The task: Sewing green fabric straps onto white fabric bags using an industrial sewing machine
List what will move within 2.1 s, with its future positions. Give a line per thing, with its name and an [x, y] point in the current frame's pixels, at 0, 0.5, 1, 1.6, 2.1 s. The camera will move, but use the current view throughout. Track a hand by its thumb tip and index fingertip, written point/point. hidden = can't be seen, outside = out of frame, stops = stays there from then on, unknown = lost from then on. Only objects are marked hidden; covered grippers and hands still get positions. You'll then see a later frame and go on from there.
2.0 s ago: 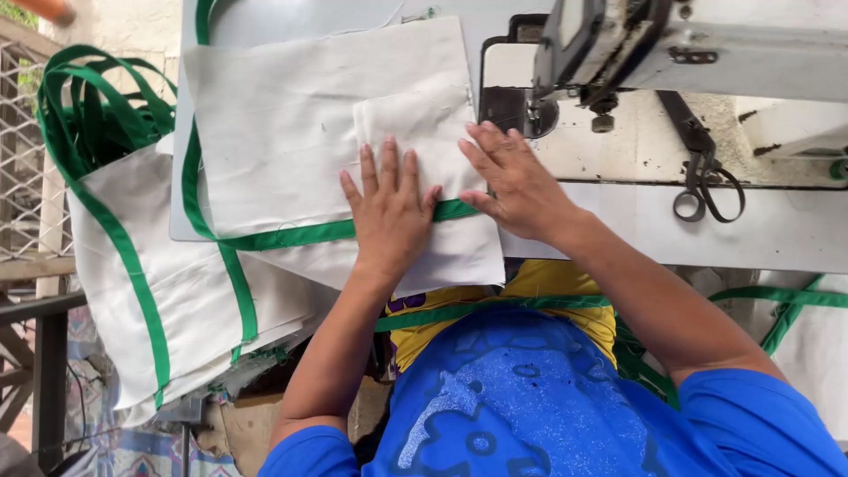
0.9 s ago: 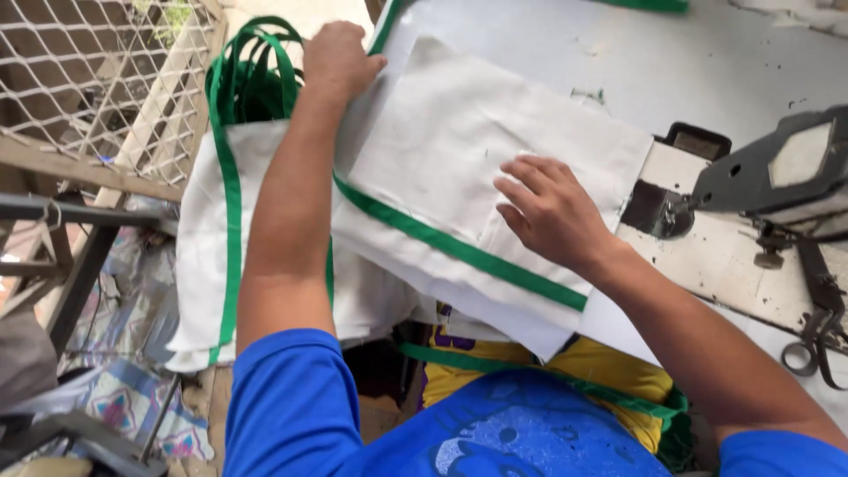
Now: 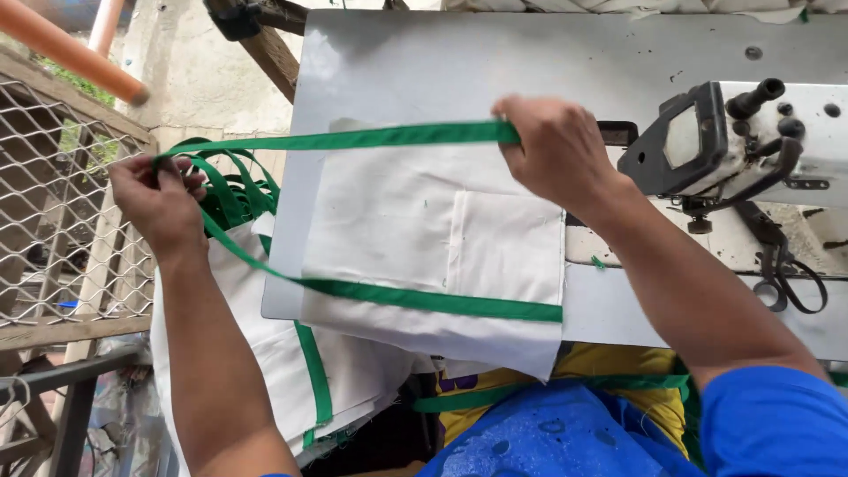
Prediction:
white fabric bag panel: [435, 238] [445, 223] [467, 224] [470, 229] [472, 230]
green fabric strap: [305, 142] [406, 125] [520, 138] [526, 146] [531, 147]
left hand: [164, 160]/[155, 157] [513, 252]/[521, 206] [514, 292]/[544, 257] [521, 276]/[542, 242] [530, 273]/[545, 240]
right hand: [512, 130]/[503, 120] [533, 228]/[528, 215] [622, 286]/[611, 278] [612, 215]/[625, 221] [672, 193]/[640, 197]

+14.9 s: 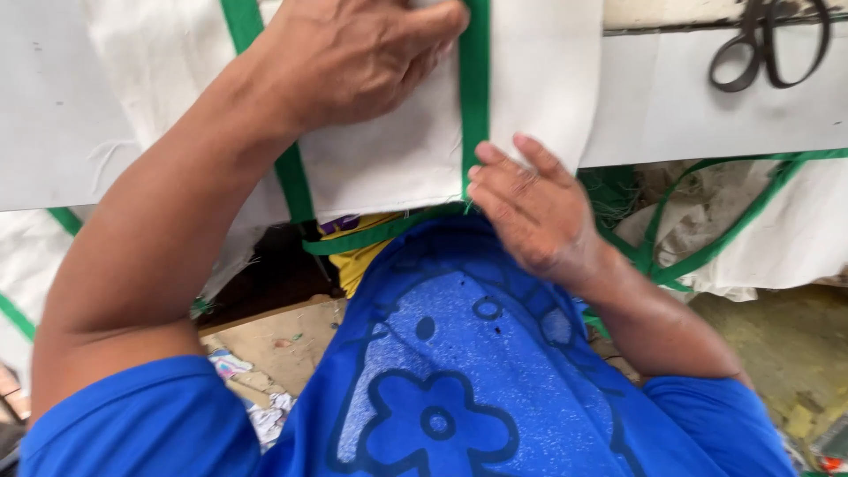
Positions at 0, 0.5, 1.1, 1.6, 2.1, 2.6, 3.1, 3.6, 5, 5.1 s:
white fabric bag panel: [378, 139] [331, 52] [363, 49] [359, 63] [340, 6] outside outside outside [216, 4] outside
green fabric strap: [474, 93] [478, 82] [483, 73] [481, 79] [478, 4] outside outside outside [334, 130] [330, 122]
left hand: [441, 33]/[434, 40] [461, 99]/[463, 57] [458, 141]/[475, 137] [438, 151]/[466, 157] [428, 128]/[464, 135] outside outside outside outside outside
right hand: [486, 196]/[471, 191] [477, 173]/[476, 161] [493, 169]/[485, 159] [487, 182]/[477, 167] [468, 196]/[477, 142] [467, 77]/outside outside outside [465, 118]/[477, 94] [467, 100]/[478, 84]

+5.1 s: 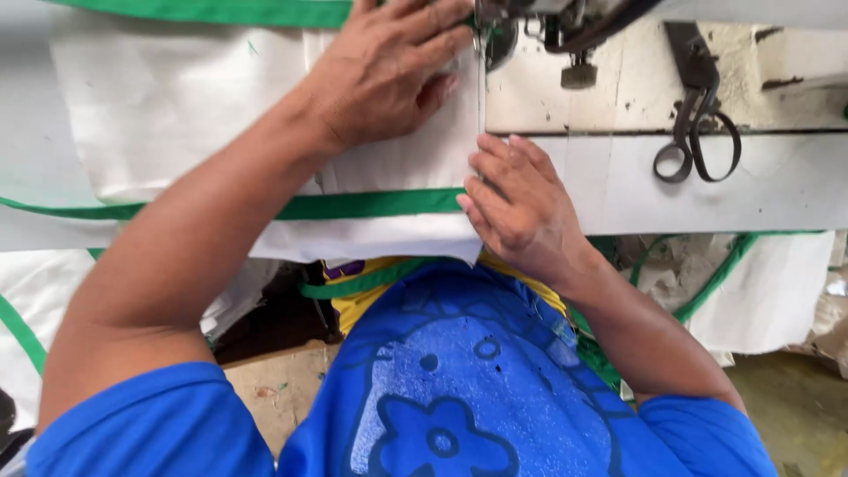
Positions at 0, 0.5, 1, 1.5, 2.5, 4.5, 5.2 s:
white fabric bag panel: [272, 106] [278, 130] [443, 185] [479, 197] [550, 189] [561, 157] [561, 181]
green fabric strap: [351, 204] [386, 216] [323, 191] [340, 238] [473, 228] [475, 196] [482, 198]
left hand: [446, 79]/[470, 34] [449, 78]/[461, 46] [291, 127]/[308, 125] [349, 191]/[377, 182] [457, 232]/[466, 212] [443, 118]/[443, 104] [487, 213]/[481, 154]
right hand: [460, 194]/[469, 181] [477, 271]/[481, 251] [708, 149]/[721, 115] [562, 265]/[558, 245] [459, 286]/[485, 203] [477, 245]/[474, 175] [499, 268]/[473, 247]

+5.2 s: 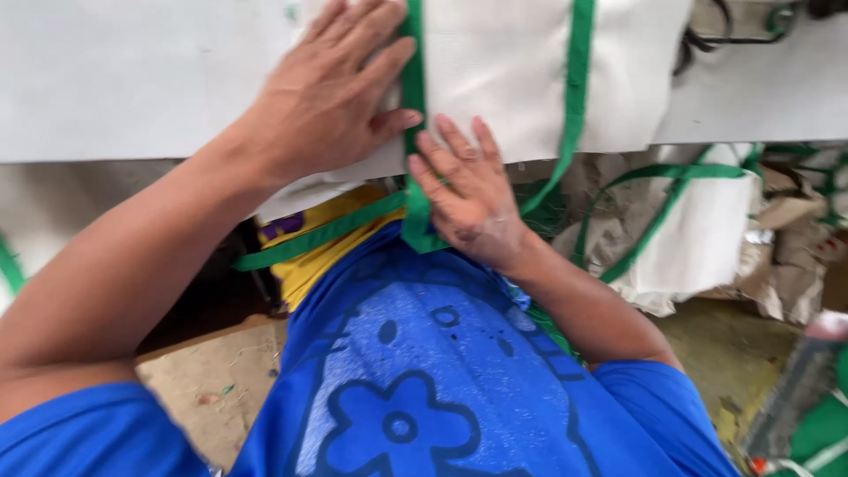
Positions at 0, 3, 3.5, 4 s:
white fabric bag panel: [497, 73] outside outside outside
green fabric strap: [413, 99] [429, 46] [415, 37] outside
left hand: [420, 112]/[408, 43] outside unknown
right hand: [439, 189]/[409, 162] outside [420, 41]/[416, 13] outside

